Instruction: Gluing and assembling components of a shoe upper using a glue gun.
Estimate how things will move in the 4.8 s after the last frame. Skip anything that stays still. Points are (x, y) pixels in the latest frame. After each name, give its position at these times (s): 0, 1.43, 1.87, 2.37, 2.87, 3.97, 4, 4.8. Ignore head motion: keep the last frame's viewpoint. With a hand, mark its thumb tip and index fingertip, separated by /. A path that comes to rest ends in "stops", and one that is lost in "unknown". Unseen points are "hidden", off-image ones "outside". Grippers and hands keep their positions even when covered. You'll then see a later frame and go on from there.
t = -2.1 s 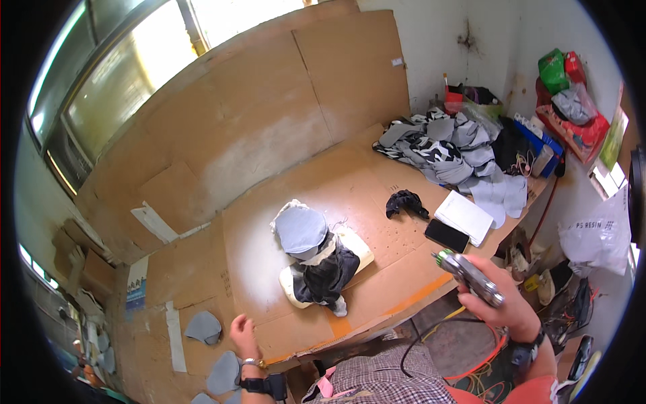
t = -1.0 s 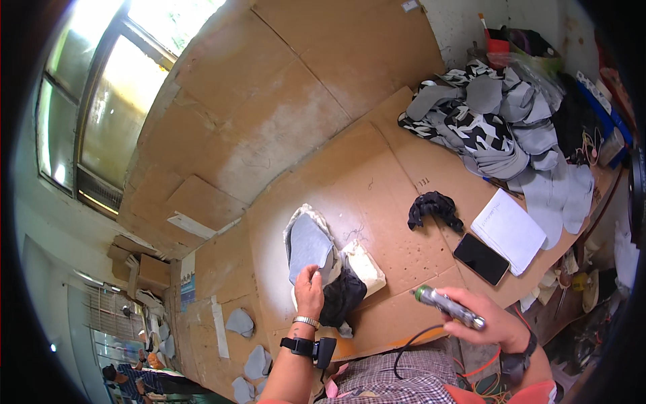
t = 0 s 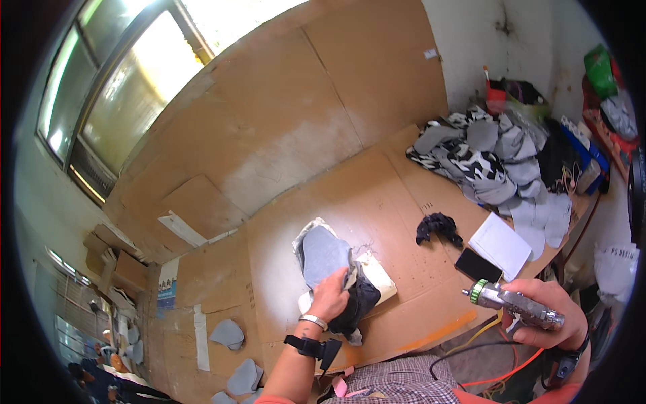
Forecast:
metal glue spray gun: (515, 304) outside outside (275, 378) (311, 291) (393, 278) (393, 271) (224, 366)
gray fabric piece: (325, 255) (326, 261) (326, 261) (326, 261) (326, 261) (327, 261) (326, 261) (186, 357)
left hand: (342, 291)/(343, 269) (316, 338)/(320, 333) (308, 348)/(312, 342) (324, 341)/(326, 335) (343, 288)/(346, 293) (341, 287)/(342, 291) (340, 286)/(341, 290) (194, 357)/(196, 357)
right hand: (508, 342)/(506, 290) outside/(360, 396) outside (417, 375)/(387, 323) (451, 292)/(413, 244) (483, 272)/(454, 232) (480, 269)/(453, 232) (297, 355)/(278, 336)

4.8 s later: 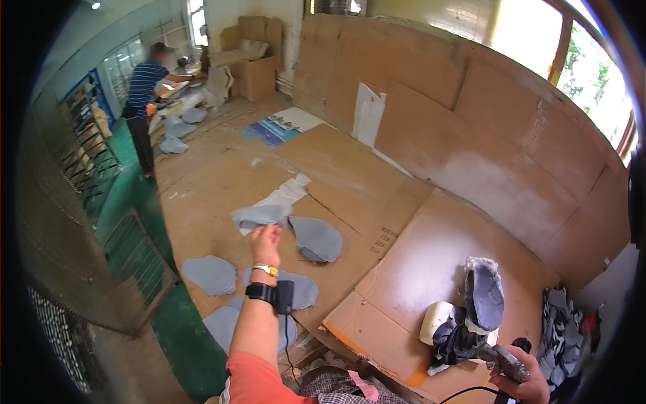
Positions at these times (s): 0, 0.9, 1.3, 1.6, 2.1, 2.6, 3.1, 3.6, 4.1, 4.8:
gray fabric piece: (261, 215) (255, 233) stops
stack of gray fabric pieces: (557, 349) (557, 349) (557, 349) (558, 355) (584, 325) (553, 280) (497, 306) (522, 275) (492, 306) (490, 306)
left hand: (270, 225)/(271, 226) (342, 286)/(342, 302) (461, 280)/(461, 297) (478, 294)/(479, 308) (523, 362)/(519, 362) (519, 275)/(523, 262) (458, 317)/(461, 315) (486, 287)/(488, 283) (455, 321)/(453, 316) (455, 310)/(454, 298)
right hand: (498, 374)/(500, 350) (487, 369)/(499, 357) (545, 362)/(555, 356) (549, 361)/(549, 363) (577, 339)/(578, 331) (564, 288)/(555, 272) (505, 322)/(498, 316) (527, 293)/(520, 283) (495, 322)/(493, 315) (476, 372)/(496, 357)

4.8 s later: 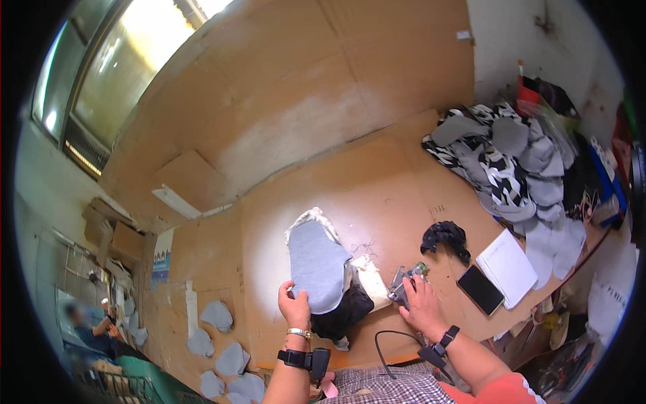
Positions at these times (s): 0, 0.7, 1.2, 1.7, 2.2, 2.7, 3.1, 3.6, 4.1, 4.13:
metal glue spray gun: (406, 284) (477, 396) outside outside outside outside outside hidden hidden outside
left hand: (304, 291)/(293, 284) (291, 328)/(281, 316) (267, 346)/(258, 335) (269, 339)/(264, 331) (343, 318)/(334, 296) (330, 332)/(329, 337) (303, 347)/(296, 356) (294, 361)/(289, 366) (303, 358)/(295, 350) (306, 356)/(299, 348)
right hand: (402, 309)/(407, 281) (468, 394)/(484, 365) outside outside outside outside outside unknown

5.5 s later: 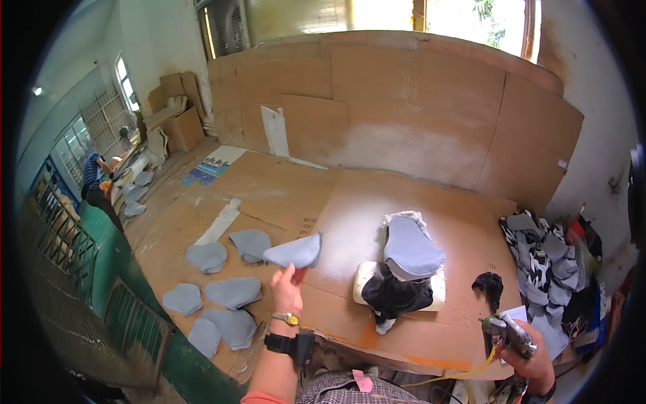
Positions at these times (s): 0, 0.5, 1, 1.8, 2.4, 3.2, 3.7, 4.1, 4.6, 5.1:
metal glue spray gun: (510, 334) (493, 386) outside (466, 308) (466, 308) (466, 308) (466, 308) (466, 308) (469, 305) (477, 313)
gray fabric piece: (296, 251) (285, 293) stops
gray fabric piece: (412, 247) (412, 247) (412, 247) (412, 247) (413, 187) (426, 208) (419, 239) (412, 254) (405, 257) (401, 254)
left hand: (290, 266)/(291, 263) (293, 311)/(296, 315) (297, 315)/(299, 323) (362, 250)/(361, 250) (381, 251)/(387, 252) (370, 209)/(383, 207) (387, 258)/(388, 249) (376, 261)/(370, 254) (376, 253)/(375, 246) (383, 234)/(382, 229)
right hand: (500, 355)/(506, 325) outside/(496, 372) outside (466, 276)/(471, 259) (420, 203)/(413, 183) (444, 226)/(445, 206) (465, 245)/(454, 232) (440, 272)/(440, 264) (443, 332)/(454, 312) (463, 336)/(477, 313)

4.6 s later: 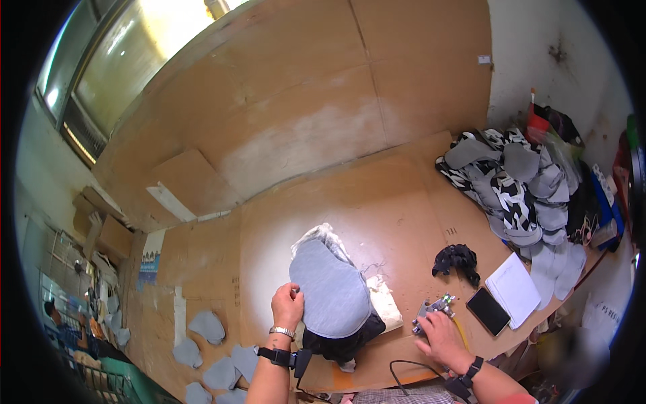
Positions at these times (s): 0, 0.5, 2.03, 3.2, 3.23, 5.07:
metal glue spray gun: (432, 314) (444, 324) hidden hidden hidden (519, 398)
left hand: (300, 296)/(296, 289) (299, 270)/(295, 265) (283, 361)/(279, 354) (282, 379)/(280, 373) (282, 379)/(280, 374) (336, 321)/(339, 324)
right hand: (419, 343)/(421, 320) (443, 341)/(450, 311) unknown

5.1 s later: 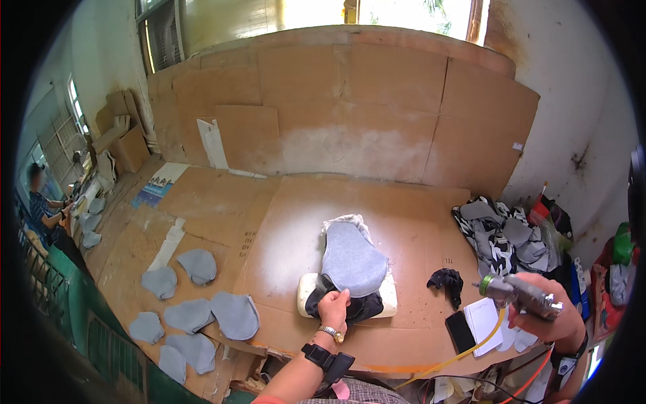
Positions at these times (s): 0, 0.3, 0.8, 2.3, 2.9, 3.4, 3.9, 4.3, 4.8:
metal glue spray gun: (521, 295) (506, 310) (454, 352) (467, 341) (495, 370) (444, 386) (471, 346) (493, 350) (494, 311)
gray fabric piece: (353, 260) (323, 249) (233, 270) stops
left hand: (347, 289)/(348, 293) (304, 254)/(303, 259) (239, 288)/(243, 288) (270, 313)/(273, 311) (279, 313)/(282, 310) (278, 320)/(281, 317) (283, 323)/(286, 320) (323, 317)/(325, 313) (353, 286)/(352, 292)
right hand: (514, 324)/(509, 291) (497, 335)/(498, 299) (445, 376)/(447, 339) (457, 364)/(457, 325) (479, 399)/(491, 358) outside/(439, 369) (456, 382)/(453, 336) (483, 379)/(481, 334) (484, 342)/(479, 307)

